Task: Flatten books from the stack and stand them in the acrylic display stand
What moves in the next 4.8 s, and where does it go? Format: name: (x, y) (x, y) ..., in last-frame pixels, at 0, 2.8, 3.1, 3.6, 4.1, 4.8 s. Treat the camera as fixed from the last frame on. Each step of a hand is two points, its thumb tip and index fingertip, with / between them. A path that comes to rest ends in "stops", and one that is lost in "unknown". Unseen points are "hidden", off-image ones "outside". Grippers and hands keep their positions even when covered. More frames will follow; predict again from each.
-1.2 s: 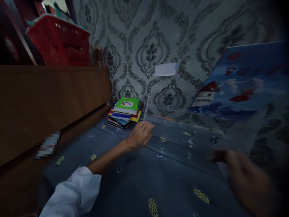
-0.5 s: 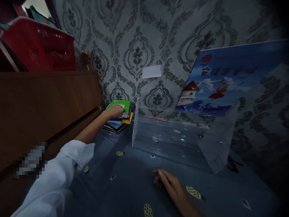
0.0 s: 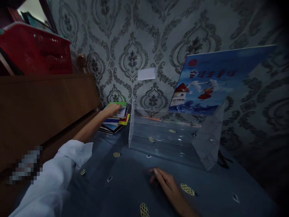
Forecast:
green glossy book: (116, 107) (99, 107) (101, 113) (100, 116) (100, 128) (106, 148)
left hand: (117, 109)/(119, 108) (102, 113)/(101, 112) (101, 125)/(105, 115) (97, 128)/(104, 118) (95, 133)/(97, 122) (94, 141)/(94, 144)
right hand: (154, 169)/(148, 176) (111, 124)/(113, 123) (112, 133)/(112, 135) (120, 161)/(118, 162) (127, 170)/(124, 171) (125, 173)/(122, 173)

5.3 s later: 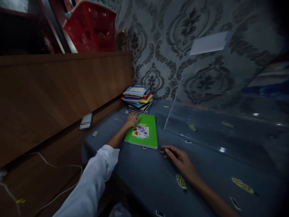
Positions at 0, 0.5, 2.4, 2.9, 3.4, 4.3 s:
green glossy book: (142, 131) hidden (198, 191) (201, 193) (197, 202) (195, 197)
right hand: (165, 148)/(160, 148) (166, 148)/(164, 143) unknown

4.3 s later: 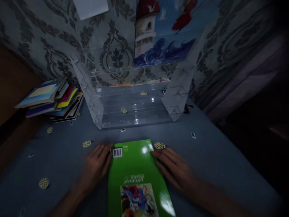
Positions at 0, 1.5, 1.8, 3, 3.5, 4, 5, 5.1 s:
green glossy book: (137, 192) (150, 181) stops
left hand: (111, 152)/(113, 145) (127, 149)/(126, 137) (128, 147)/(127, 136) (132, 149)/(132, 135) (140, 148)/(140, 134) (154, 147)/(153, 132) (160, 145)/(162, 133) (160, 145)/(161, 133)
right hand: (159, 161)/(149, 153) (159, 148)/(153, 136) (158, 146)/(151, 133) (156, 145)/(151, 130) (156, 145)/(151, 131) (157, 144)/(151, 130) (165, 141)/(156, 135) (165, 140)/(157, 135)

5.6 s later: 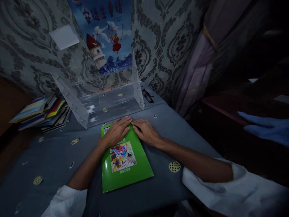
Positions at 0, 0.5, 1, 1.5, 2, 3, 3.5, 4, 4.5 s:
left hand: (130, 128)/(133, 120) (129, 128)/(133, 120) (130, 129)/(133, 122) (131, 131)/(134, 123) (132, 133)/(134, 125) (136, 138)/(135, 127) (137, 140)/(136, 130) (139, 144)/(138, 132) (141, 147)/(139, 135)
right hand: (134, 127)/(129, 126) (132, 130)/(127, 124) (133, 132)/(127, 126) (133, 133)/(127, 127) (133, 134)/(128, 127) (136, 138)/(130, 131) (136, 139)/(130, 132) (138, 142)/(130, 135) (140, 145)/(132, 138)

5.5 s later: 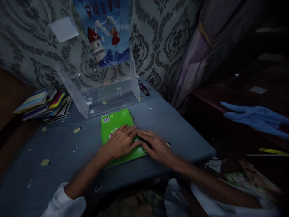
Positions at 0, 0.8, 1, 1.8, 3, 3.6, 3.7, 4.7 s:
left hand: (142, 143)/(139, 132) (144, 149)/(141, 136) (142, 147)/(140, 134) (140, 145)/(137, 132) (144, 162)/(140, 145) (131, 166)/(127, 151) (128, 167)/(124, 153) (106, 170)/(107, 159)
right hand: (141, 142)/(133, 134) (140, 153)/(135, 138) (139, 150)/(133, 137) (136, 145)/(131, 137) (144, 156)/(135, 151) (129, 162)/(119, 160) (126, 163)/(115, 161) (100, 159)/(96, 160)

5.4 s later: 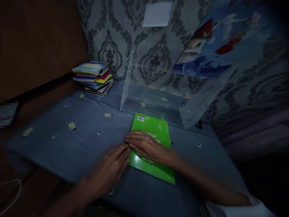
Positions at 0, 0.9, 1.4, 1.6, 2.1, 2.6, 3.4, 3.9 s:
left hand: (128, 158)/(134, 150) (136, 124)/(138, 126) (136, 121)/(139, 120) (135, 122)/(139, 122) (136, 126)/(140, 126) (137, 124)/(143, 121) (140, 123)/(143, 119) (150, 126)/(152, 122)
right hand: (129, 145)/(124, 143) (135, 119)/(131, 119) (138, 119)/(132, 117) (138, 121)/(132, 118) (138, 124)/(134, 119) (150, 125)/(145, 120) (171, 139)/(163, 130) (172, 148)/(164, 137)

